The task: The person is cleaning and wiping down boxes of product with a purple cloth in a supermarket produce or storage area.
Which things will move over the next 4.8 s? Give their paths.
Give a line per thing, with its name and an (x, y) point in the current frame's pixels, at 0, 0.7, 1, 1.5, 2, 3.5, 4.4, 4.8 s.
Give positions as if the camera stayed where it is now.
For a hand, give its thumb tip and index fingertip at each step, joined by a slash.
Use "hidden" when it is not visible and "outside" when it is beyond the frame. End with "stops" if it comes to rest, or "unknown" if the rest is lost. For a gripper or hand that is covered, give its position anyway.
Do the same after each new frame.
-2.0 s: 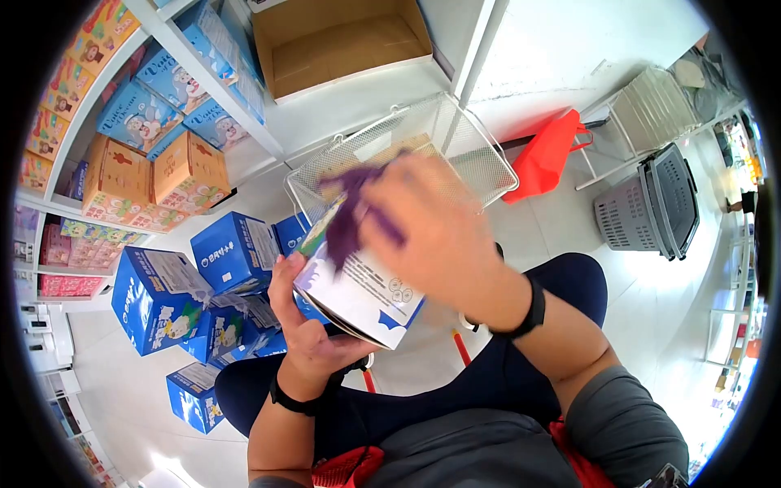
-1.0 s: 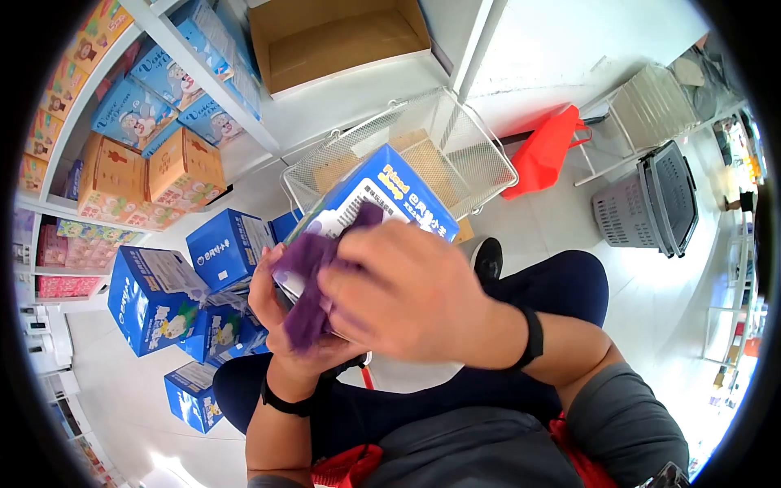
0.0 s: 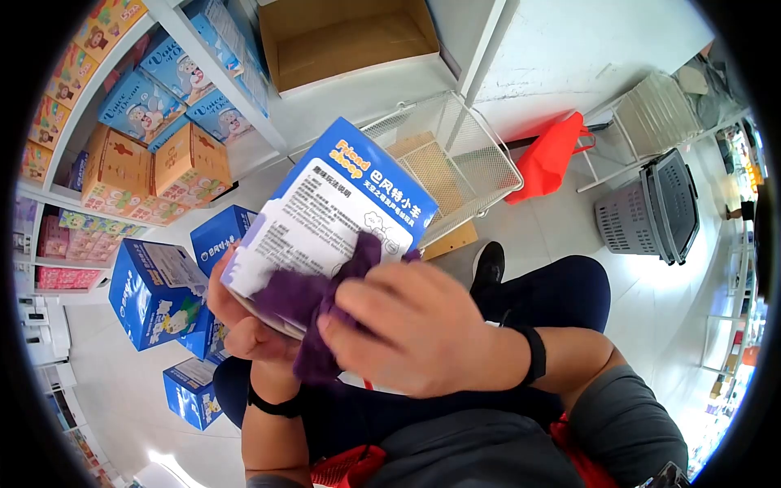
blue and white Friend Sheep toy box: (330, 226) (313, 246) (353, 215) (363, 270) (325, 214) (329, 240) (339, 230) (357, 255)
purple cloth: (317, 305) (344, 241) (325, 260) (387, 176) (315, 264) (406, 180) (417, 164) (416, 174)
left hand: (357, 310)/(237, 292) (355, 311)/(251, 307) (381, 338)/(285, 310) (395, 339)/(306, 319) (372, 319)/(260, 309) (359, 348)/(249, 278) (239, 286)/(258, 230) (297, 263)/(303, 235)
right hand: (353, 349)/(333, 325) (377, 272)/(362, 244) (358, 297)/(347, 277) (381, 235)/(377, 200) (358, 306)/(337, 274) (392, 173)/(395, 163) (405, 167)/(414, 148) (400, 186)/(416, 159)

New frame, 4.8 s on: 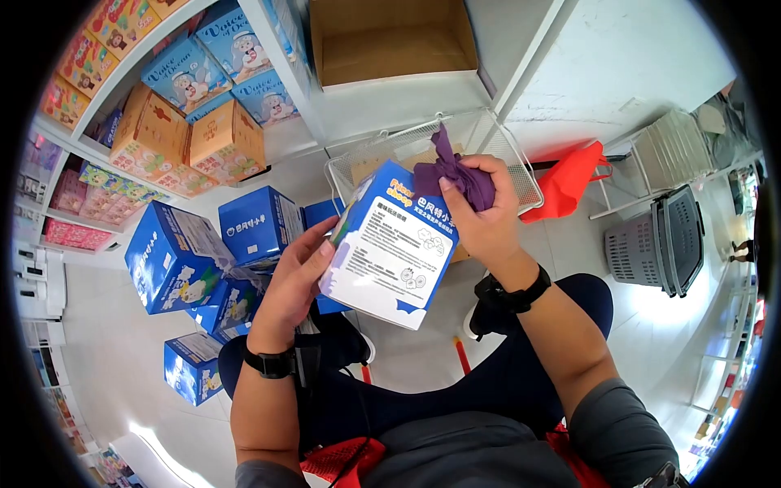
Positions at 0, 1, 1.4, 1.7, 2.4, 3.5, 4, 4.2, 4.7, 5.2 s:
blue and white Friend Sheep toy box: (390, 246) (378, 203) (360, 220) (358, 227) (361, 230) (392, 246) (392, 244) (378, 242) stops
purple cloth: (456, 178) (456, 188) (434, 203) (427, 205) (440, 198) (461, 159) (470, 162) (472, 189) (464, 193) (455, 167)
left hand: (336, 245)/(339, 222) (290, 229)/(338, 202) (307, 226)/(330, 202) (303, 226)/(335, 212) (326, 272)/(329, 227) (358, 278)/(340, 215) (367, 284)/(331, 212) (347, 275)/(348, 219) (340, 274)/(336, 215) (340, 276)/(347, 225)
right hand: (442, 187)/(458, 165) (457, 166)/(429, 162) (434, 197)/(424, 174) (430, 205)/(423, 179) (430, 194)/(430, 180) (451, 162)/(450, 158) (458, 172)/(457, 162) (460, 188)/(461, 171) (451, 190)/(453, 173) (443, 173)/(444, 164)

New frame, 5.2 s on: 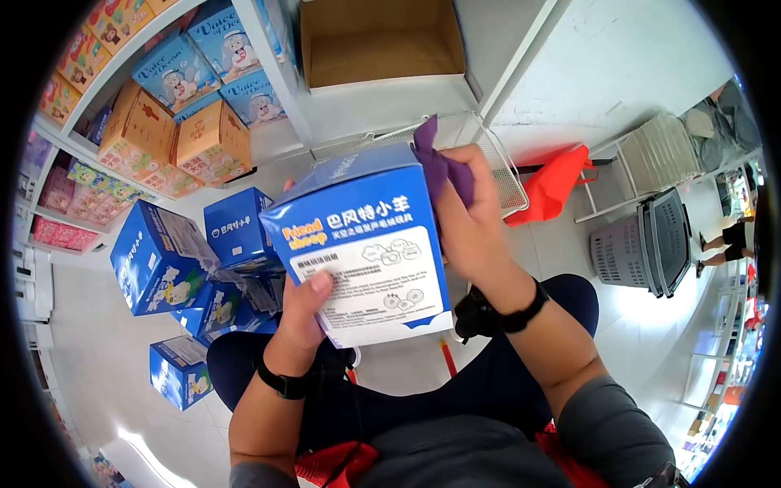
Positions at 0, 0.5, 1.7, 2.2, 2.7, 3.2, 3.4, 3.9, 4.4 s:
blue and white Friend Sheep toy box: (361, 246) (341, 243) (302, 222) (302, 222) (305, 218) (313, 223) (307, 220) (354, 244) (382, 253)
purple cloth: (441, 167) (433, 191) (389, 245) (400, 238) (402, 227) (405, 210) (395, 236) (442, 184) (460, 162)
left hand: (324, 277)/(332, 226) (299, 279)/(319, 228) (262, 235)/(296, 204) (260, 234)/(295, 202) (256, 231)/(287, 197) (260, 237)/(293, 205) (254, 234)/(290, 203) (314, 263)/(309, 205) (344, 272)/(343, 216)
right hand: (429, 174)/(430, 164) (421, 202)/(425, 178) (389, 259)/(394, 232) (393, 235)/(399, 214) (390, 229)/(393, 214) (393, 221)/(397, 206) (394, 235)/(397, 209) (417, 185)/(421, 171) (453, 167)/(456, 158)

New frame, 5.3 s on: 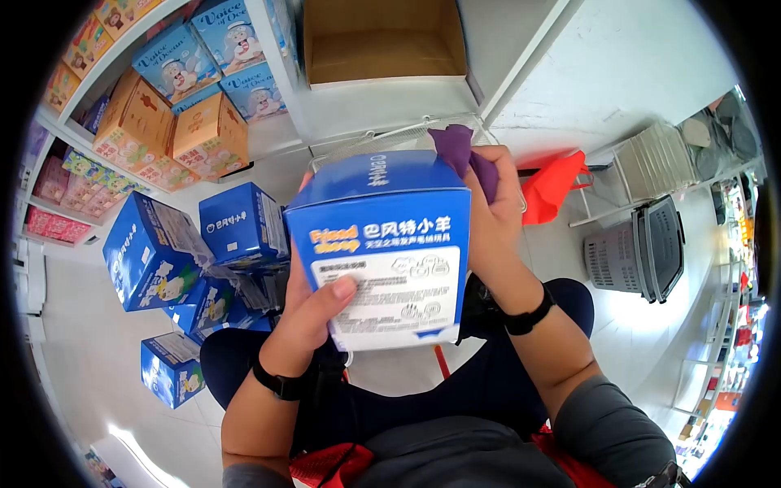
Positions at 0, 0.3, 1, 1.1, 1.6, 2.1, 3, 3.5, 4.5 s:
blue and white Friend Sheep toy box: (381, 250) (370, 249) (345, 240) (358, 243) (352, 238) (324, 225) (313, 221) (303, 215) (318, 217)
purple cloth: (464, 156) (468, 171) (438, 204) (451, 189) (444, 194) (413, 215) (409, 216) (410, 242) (410, 205)
left hand: (346, 283)/(323, 208) (332, 278)/(322, 209) (306, 253)/(296, 198) (312, 261)/(296, 199) (310, 254)/(289, 193) (285, 239)/(292, 197) (256, 226)/(293, 197) (250, 223)/(289, 194) (262, 225)/(295, 193)
right hand: (454, 164)/(462, 155) (444, 180)/(453, 161) (421, 205)/(427, 195) (421, 194)/(425, 184) (415, 197)/(419, 187) (405, 215)/(410, 200) (395, 230)/(402, 214) (391, 242)/(399, 224) (394, 217)/(403, 205)

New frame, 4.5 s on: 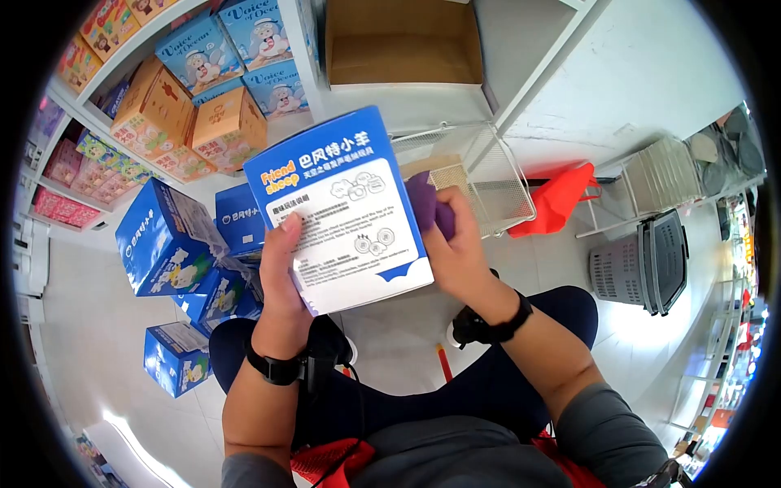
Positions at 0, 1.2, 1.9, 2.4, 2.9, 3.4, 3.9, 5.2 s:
blue and white Friend Sheep toy box: (342, 212) (373, 232) (400, 236) (391, 242) (393, 241) (390, 236) (393, 240) (399, 241)
purple cloth: (428, 206) (460, 195) (460, 157) (487, 175) (480, 163) (457, 154) (485, 170) (451, 158)
left hand: (289, 216)/(319, 189) (335, 241)/(321, 187) (368, 252)/(328, 173) (351, 250)/(328, 179) (351, 248)/(330, 175) (352, 256)/(325, 169) (355, 253)/(329, 171) (368, 267)/(331, 172)
right hand: (413, 217)/(422, 206) (434, 197)/(439, 187) (444, 190)/(449, 180) (466, 184)/(471, 172) (460, 180)/(462, 172) (455, 184)/(457, 175) (472, 180)/(473, 170) (436, 193)/(445, 179)

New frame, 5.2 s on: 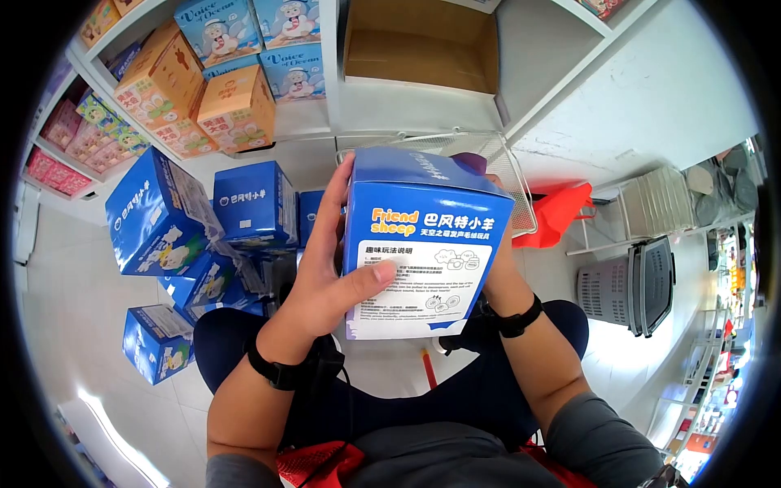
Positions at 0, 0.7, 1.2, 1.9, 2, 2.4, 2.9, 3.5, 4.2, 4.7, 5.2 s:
blue and white Friend Sheep toy box: (422, 242) (412, 240) (418, 239) (408, 230) (396, 227) (339, 183) (363, 173) (357, 176) (372, 186) (390, 187) (382, 195)
purple cloth: (471, 163) (480, 161) (483, 160) (494, 182) (483, 199) (423, 218) (247, 437) (248, 433) (450, 203) (460, 214) (477, 218)
left hand: (393, 265)/(352, 161) (372, 255)/(350, 170) (379, 251)/(350, 163) (370, 231)/(342, 158) (356, 220)/(337, 158) (304, 175)/(299, 139) (332, 162)/(296, 132) (320, 168)/(293, 138) (336, 180)/(334, 144) (348, 176)/(380, 163) (329, 188)/(357, 169)
right hand: (453, 197)/(463, 184) (470, 190)/(473, 186) (477, 185)/(481, 179) (481, 187)/(485, 177) (472, 199)/(478, 184) (424, 215)/(431, 204) (226, 391)/(211, 385) (214, 413)/(205, 405) (472, 191)/(474, 178) (467, 211)/(476, 191) (467, 216)/(477, 186)

